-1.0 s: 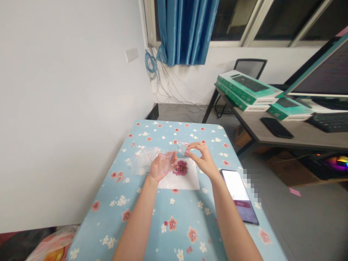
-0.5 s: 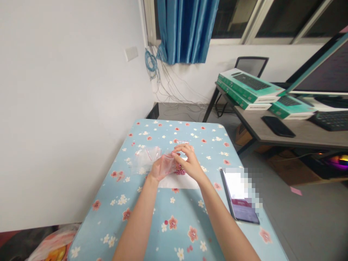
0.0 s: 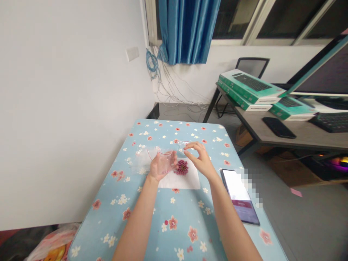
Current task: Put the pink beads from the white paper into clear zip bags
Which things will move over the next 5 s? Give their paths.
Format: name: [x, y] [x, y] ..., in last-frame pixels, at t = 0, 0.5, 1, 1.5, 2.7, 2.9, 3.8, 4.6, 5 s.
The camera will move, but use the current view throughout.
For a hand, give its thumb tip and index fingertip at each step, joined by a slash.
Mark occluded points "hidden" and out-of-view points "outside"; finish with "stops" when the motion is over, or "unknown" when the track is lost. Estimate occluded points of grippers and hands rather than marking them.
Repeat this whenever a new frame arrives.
left hand: [159, 152]/[174, 153] [157, 151]/[172, 152] [156, 151]/[171, 151] [163, 155]/[177, 156] [157, 151]/[172, 151] [158, 150]/[172, 151] [158, 151]/[172, 151] [164, 156]/[178, 156] [165, 156]/[180, 157]
right hand: [185, 152]/[184, 152] [190, 167]/[188, 167] [189, 168]/[188, 168] [185, 152]/[184, 152] [190, 172]/[190, 170] [187, 173]/[189, 172] [189, 166]/[189, 167] [177, 152]/[176, 152] [174, 154]/[173, 153]

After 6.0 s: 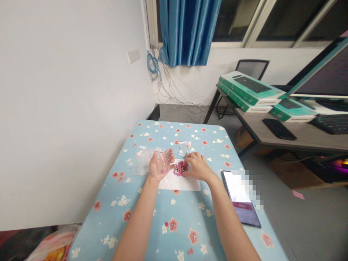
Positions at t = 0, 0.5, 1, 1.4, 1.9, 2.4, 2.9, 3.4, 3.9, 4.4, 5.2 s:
clear zip bag: [164, 162] [164, 162] [164, 162] [164, 163] [164, 163] [168, 163] [169, 167] [170, 166] [176, 163] [177, 161] [180, 166]
left hand: [156, 150]/[170, 150] [157, 150]/[171, 150] [157, 150]/[171, 150] [157, 149]/[171, 150] [157, 150]/[171, 150] [163, 152]/[176, 154] [170, 156]/[182, 160] [166, 155]/[181, 160] [171, 154]/[175, 155] [175, 153]/[175, 154] [179, 158]/[179, 159]
right hand: [183, 174]/[184, 165] [183, 171]/[183, 166] [183, 170]/[181, 169] [181, 171]/[181, 169] [182, 171]/[182, 170] [184, 154]/[184, 153] [178, 156]/[176, 155] [180, 158]/[178, 153] [183, 155]/[183, 157] [180, 155]/[180, 156] [183, 157]/[181, 161]

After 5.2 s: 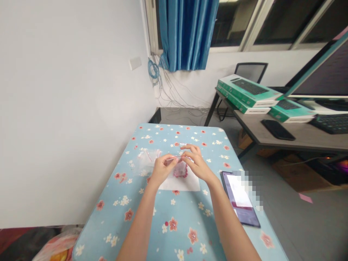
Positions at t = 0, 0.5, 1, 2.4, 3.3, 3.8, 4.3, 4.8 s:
clear zip bag: [179, 166] [181, 168] [183, 166] [186, 149] stops
clear zip bag: hidden hidden hidden hidden hidden [148, 159] [147, 160] [159, 164]
left hand: [178, 159]/[178, 160] [179, 161]/[180, 162] [175, 159]/[177, 160] [178, 155]/[180, 150] [162, 151]/[163, 147] [149, 165]/[145, 150] [147, 163]/[147, 151] [165, 167]/[160, 151]
right hand: [181, 157]/[180, 162] [181, 161]/[180, 163] [185, 156]/[184, 157] [190, 156]/[193, 147] [189, 154]/[193, 146] [154, 162]/[153, 157] [148, 162]/[150, 159] [167, 162]/[163, 162]

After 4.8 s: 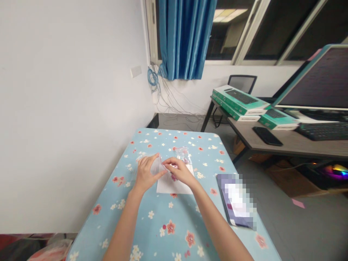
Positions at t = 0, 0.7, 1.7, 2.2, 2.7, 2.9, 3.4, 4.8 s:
clear zip bag: [158, 167] [169, 173] stops
left hand: [164, 170]/[159, 154] [174, 176]/[170, 163] stops
right hand: [166, 165]/[162, 165] [175, 171]/[172, 167] [184, 178]/[185, 178] [183, 165]/[183, 165] [175, 167]/[174, 166] [185, 162]/[184, 160] [185, 179]/[185, 177] [179, 167]/[179, 168]

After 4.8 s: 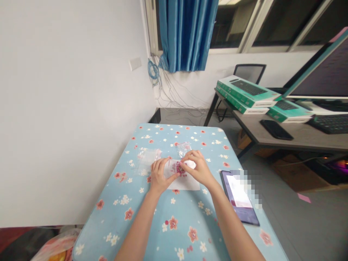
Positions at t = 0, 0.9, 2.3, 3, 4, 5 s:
right hand: [181, 163]/[181, 164] [188, 173]/[188, 172] [176, 164]/[176, 164] [186, 175]/[185, 175] [178, 163]/[178, 163] [190, 167]/[190, 166]

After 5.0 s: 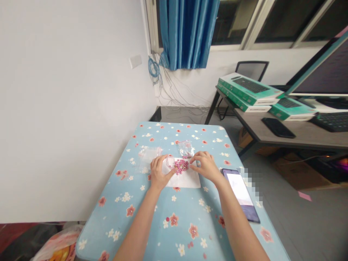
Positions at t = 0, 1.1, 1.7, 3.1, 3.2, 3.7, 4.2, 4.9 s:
right hand: [191, 165]/[190, 164] [181, 161]/[182, 161] [177, 163]/[176, 162] [186, 167]/[184, 167] [185, 167]/[183, 166] [185, 168]/[183, 166] [182, 160]/[180, 159] [177, 167]/[179, 166]

